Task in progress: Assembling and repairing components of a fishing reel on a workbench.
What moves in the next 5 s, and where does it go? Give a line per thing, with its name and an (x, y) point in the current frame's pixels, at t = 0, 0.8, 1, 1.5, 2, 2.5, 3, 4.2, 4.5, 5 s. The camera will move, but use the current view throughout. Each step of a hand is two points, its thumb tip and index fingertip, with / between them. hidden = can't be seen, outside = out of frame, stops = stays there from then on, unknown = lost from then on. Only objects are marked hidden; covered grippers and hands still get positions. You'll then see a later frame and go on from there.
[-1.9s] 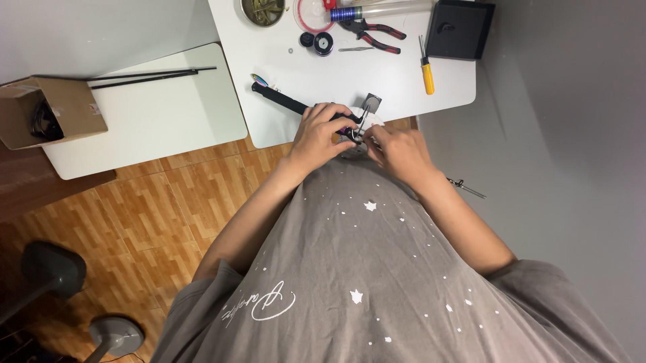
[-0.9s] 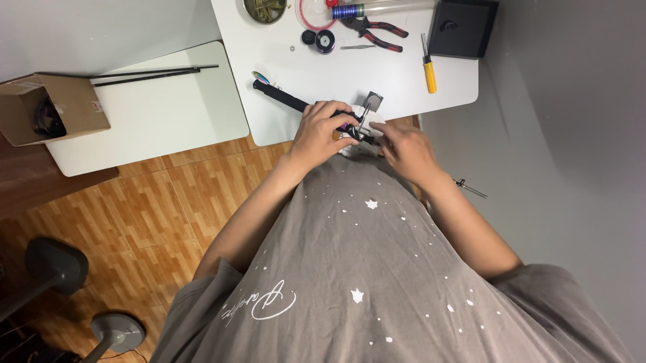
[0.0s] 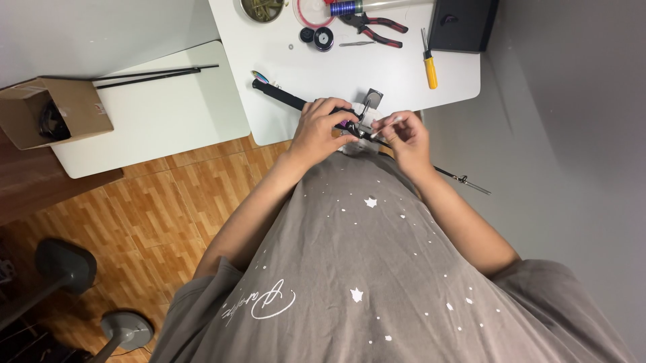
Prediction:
cotton swab: (385, 127) (379, 136) (379, 136) (376, 129) (375, 129) (377, 129) (377, 129) hidden hidden (392, 107)
left hand: (357, 142)/(355, 123) (353, 140)/(354, 121) (354, 141)/(354, 122) (357, 142)/(354, 126) (356, 145)/(354, 129) (356, 143)/(354, 128) (356, 143)/(354, 127) (349, 138)/(350, 106) (351, 137)/(350, 103) (351, 138)/(353, 121)
right hand: (387, 125)/(389, 124) (374, 138)/(376, 134) (375, 138)/(376, 135) (378, 133)/(379, 130) (379, 128)/(378, 125) (378, 128)/(379, 124) (378, 129)/(380, 125) (363, 139)/(360, 135) (360, 135)/(359, 131) (393, 110)/(392, 100)

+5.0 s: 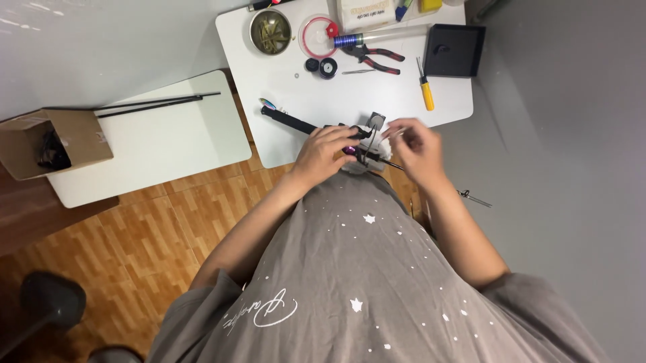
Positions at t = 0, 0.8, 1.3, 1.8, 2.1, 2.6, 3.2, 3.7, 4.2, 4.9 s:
cotton swab: (392, 131) (395, 96) (413, 118) (416, 172) (413, 165) (412, 151) (408, 147) (409, 150) (409, 151) (407, 145)
left hand: (354, 159)/(355, 143) (311, 134)/(314, 131) (297, 84)/(297, 78) (308, 70)/(305, 54) (302, 74)/(300, 55) (294, 73)/(297, 71) (292, 82)/(287, 75) (288, 86)/(287, 77) (282, 81)/(288, 73) (280, 84)/(286, 71)
right hand: (393, 134)/(391, 125) (399, 93)/(400, 90) (426, 126)/(420, 119) (428, 178)/(422, 172) (430, 168)/(420, 164) (429, 155)/(417, 153) (427, 149)/(415, 147) (427, 151)/(415, 149) (428, 152)/(416, 149) (424, 147)/(413, 146)

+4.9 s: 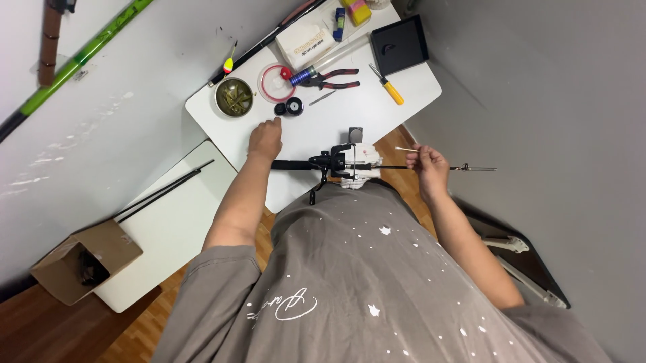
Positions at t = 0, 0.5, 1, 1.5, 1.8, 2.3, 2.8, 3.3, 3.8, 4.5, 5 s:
cotton swab: (408, 149) (408, 154) (405, 153) (404, 153) (403, 154) (402, 153) (401, 150) (397, 139) (380, 130) (381, 134) (378, 136)
left hand: (274, 140)/(276, 127) (277, 137)/(280, 124) (277, 133)/(278, 129) (276, 133)/(274, 132) (275, 135)/(270, 132) (276, 134)/(272, 133) (277, 135)/(271, 132) (310, 126)/(305, 125) (356, 133)/(357, 124) (361, 143)/(357, 129) (359, 140)/(356, 128)
right hand: (425, 145)/(414, 147) (426, 151)/(415, 152) (423, 149)/(412, 150) (421, 149)/(411, 150) (420, 149)/(410, 150) (419, 149)/(409, 149) (418, 146)/(408, 147) (407, 136)/(399, 136) (387, 135)/(382, 125) (377, 135)/(382, 132) (376, 135)/(379, 131)

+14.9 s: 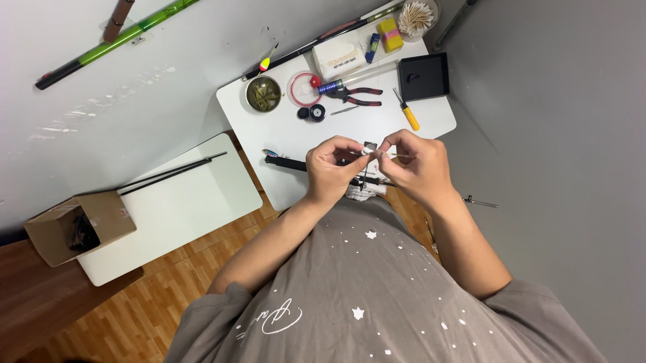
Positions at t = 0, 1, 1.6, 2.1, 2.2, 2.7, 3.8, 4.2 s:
cotton swab: (385, 154) (383, 150) (386, 147) (385, 152) (385, 149) (384, 150) (391, 143) (388, 143)
small metal washer: (364, 151) (361, 151) (364, 150) (365, 153) (364, 151) (364, 151) (364, 140) (365, 137)
left hand: (368, 156)/(361, 148) (362, 153)/(357, 148) (364, 152)/(358, 147) (364, 154)/(360, 148) (365, 154)/(360, 148) (366, 154)/(358, 147) (362, 144)/(362, 140) (361, 143)/(365, 141)
right hand: (381, 153)/(386, 151) (378, 149)/(382, 147) (379, 150)/(385, 146) (381, 154)/(384, 150) (381, 153)/(385, 149) (379, 150)/(382, 148) (384, 140)/(388, 140) (383, 140)/(386, 139)

